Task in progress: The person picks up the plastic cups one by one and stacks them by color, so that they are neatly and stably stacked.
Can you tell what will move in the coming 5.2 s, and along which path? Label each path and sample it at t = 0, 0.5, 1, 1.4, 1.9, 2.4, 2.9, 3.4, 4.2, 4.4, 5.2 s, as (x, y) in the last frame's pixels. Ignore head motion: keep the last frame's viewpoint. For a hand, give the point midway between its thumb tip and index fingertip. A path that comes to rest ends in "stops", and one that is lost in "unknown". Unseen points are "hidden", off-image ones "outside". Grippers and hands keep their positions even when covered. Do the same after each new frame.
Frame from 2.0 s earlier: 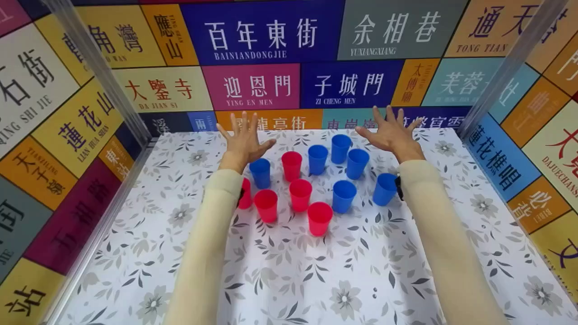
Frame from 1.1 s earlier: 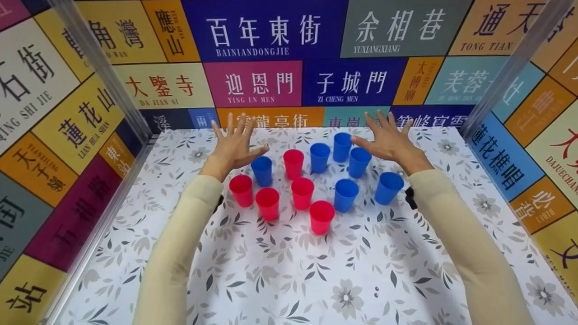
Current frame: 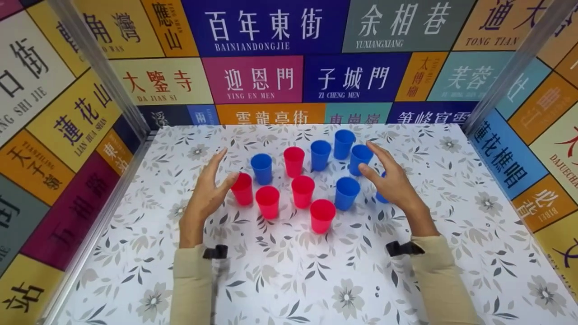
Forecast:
red plastic cup: (322, 216) (322, 216) (322, 216) (322, 216) (322, 216) (322, 216) (322, 216) (322, 218) (315, 210) (312, 202) (288, 170)
left hand: (238, 157) (237, 161) (243, 168) (244, 171) (243, 171) (245, 174) (247, 178) stops
right hand: (367, 150) (362, 165) (337, 179) (325, 188) (322, 198) (325, 200) (326, 207) (326, 210) (318, 199) (314, 191) (290, 158)

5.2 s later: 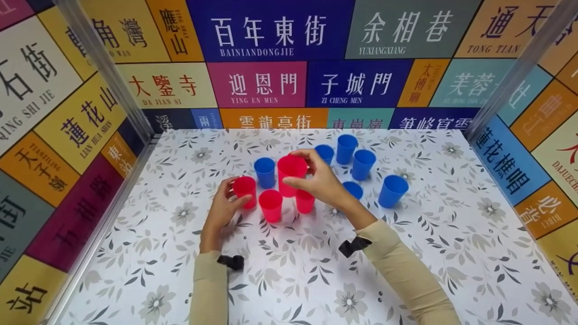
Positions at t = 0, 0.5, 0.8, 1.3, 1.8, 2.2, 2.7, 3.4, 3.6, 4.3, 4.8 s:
red plastic cup: (291, 174) (276, 167) (268, 166) (252, 168) (246, 173) (243, 174) (245, 186) stops
right hand: (294, 162) (278, 154) (270, 153) (256, 154) (248, 159) (246, 161) (254, 156) (286, 146) (294, 150) (312, 163) (312, 171)

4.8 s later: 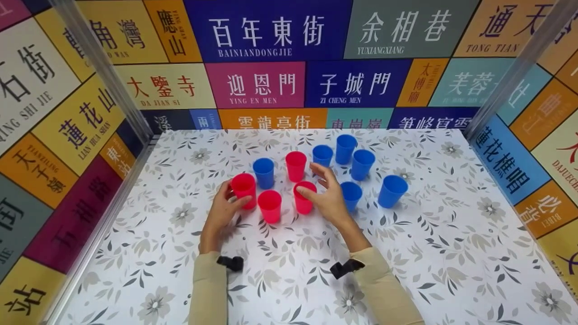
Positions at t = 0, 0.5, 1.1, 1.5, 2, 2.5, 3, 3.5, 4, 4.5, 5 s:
red plastic cup: (304, 199) (304, 199) (303, 198) (304, 198) (304, 196) (304, 190) (301, 186) (296, 173) (275, 160) (250, 163) (243, 165)
right hand: (310, 171) (310, 177) (309, 184) (310, 185) (310, 184) (309, 179) (305, 175) (300, 164) (279, 151) (255, 153) (247, 153)

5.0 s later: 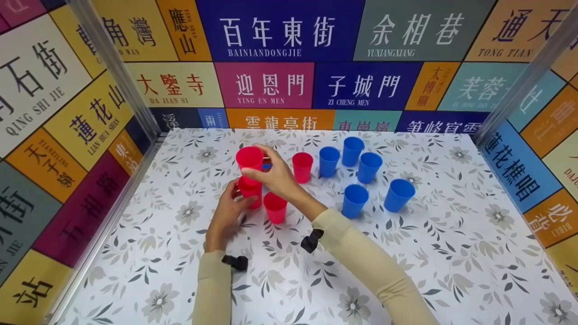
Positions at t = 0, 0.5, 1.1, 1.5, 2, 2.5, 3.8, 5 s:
red plastic cup: (250, 164) (248, 169) (249, 183) stops
red plastic cup: (275, 209) (275, 209) (275, 209) (275, 209) (275, 209) (275, 209) (278, 201) (269, 170)
right hand: (255, 152) (254, 158) (259, 160) (270, 161) (278, 180) (280, 193) (282, 190) (274, 157)

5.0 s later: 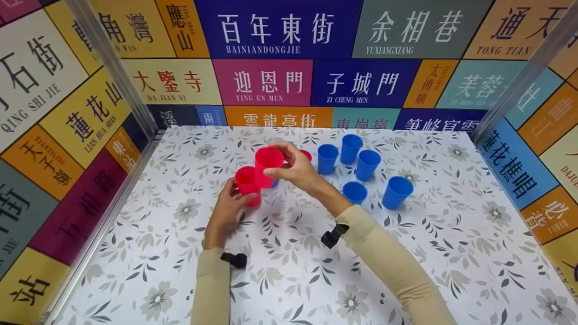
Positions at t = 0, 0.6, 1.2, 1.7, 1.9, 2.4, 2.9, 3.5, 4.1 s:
red plastic cup: (267, 167) (250, 155) (249, 166) (247, 176) stops
right hand: (273, 154) (255, 143) (253, 154) (264, 151) (273, 150) (291, 150) (303, 151) (308, 155) (307, 155)

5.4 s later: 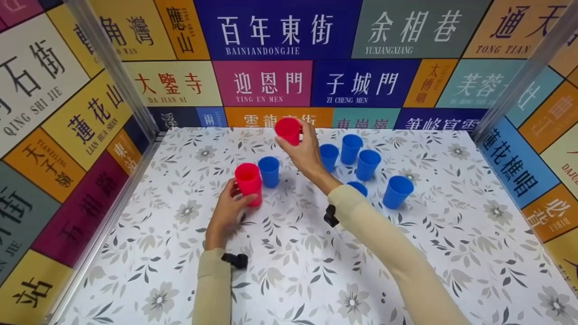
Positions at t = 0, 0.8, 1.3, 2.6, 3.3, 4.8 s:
red plastic cup: (288, 132) (250, 136) (237, 151) (239, 174) stops
red plastic cup: (253, 198) (247, 197) (245, 197) stops
right hand: (291, 124) (253, 125) (242, 141) (275, 166) (351, 158) (403, 175)

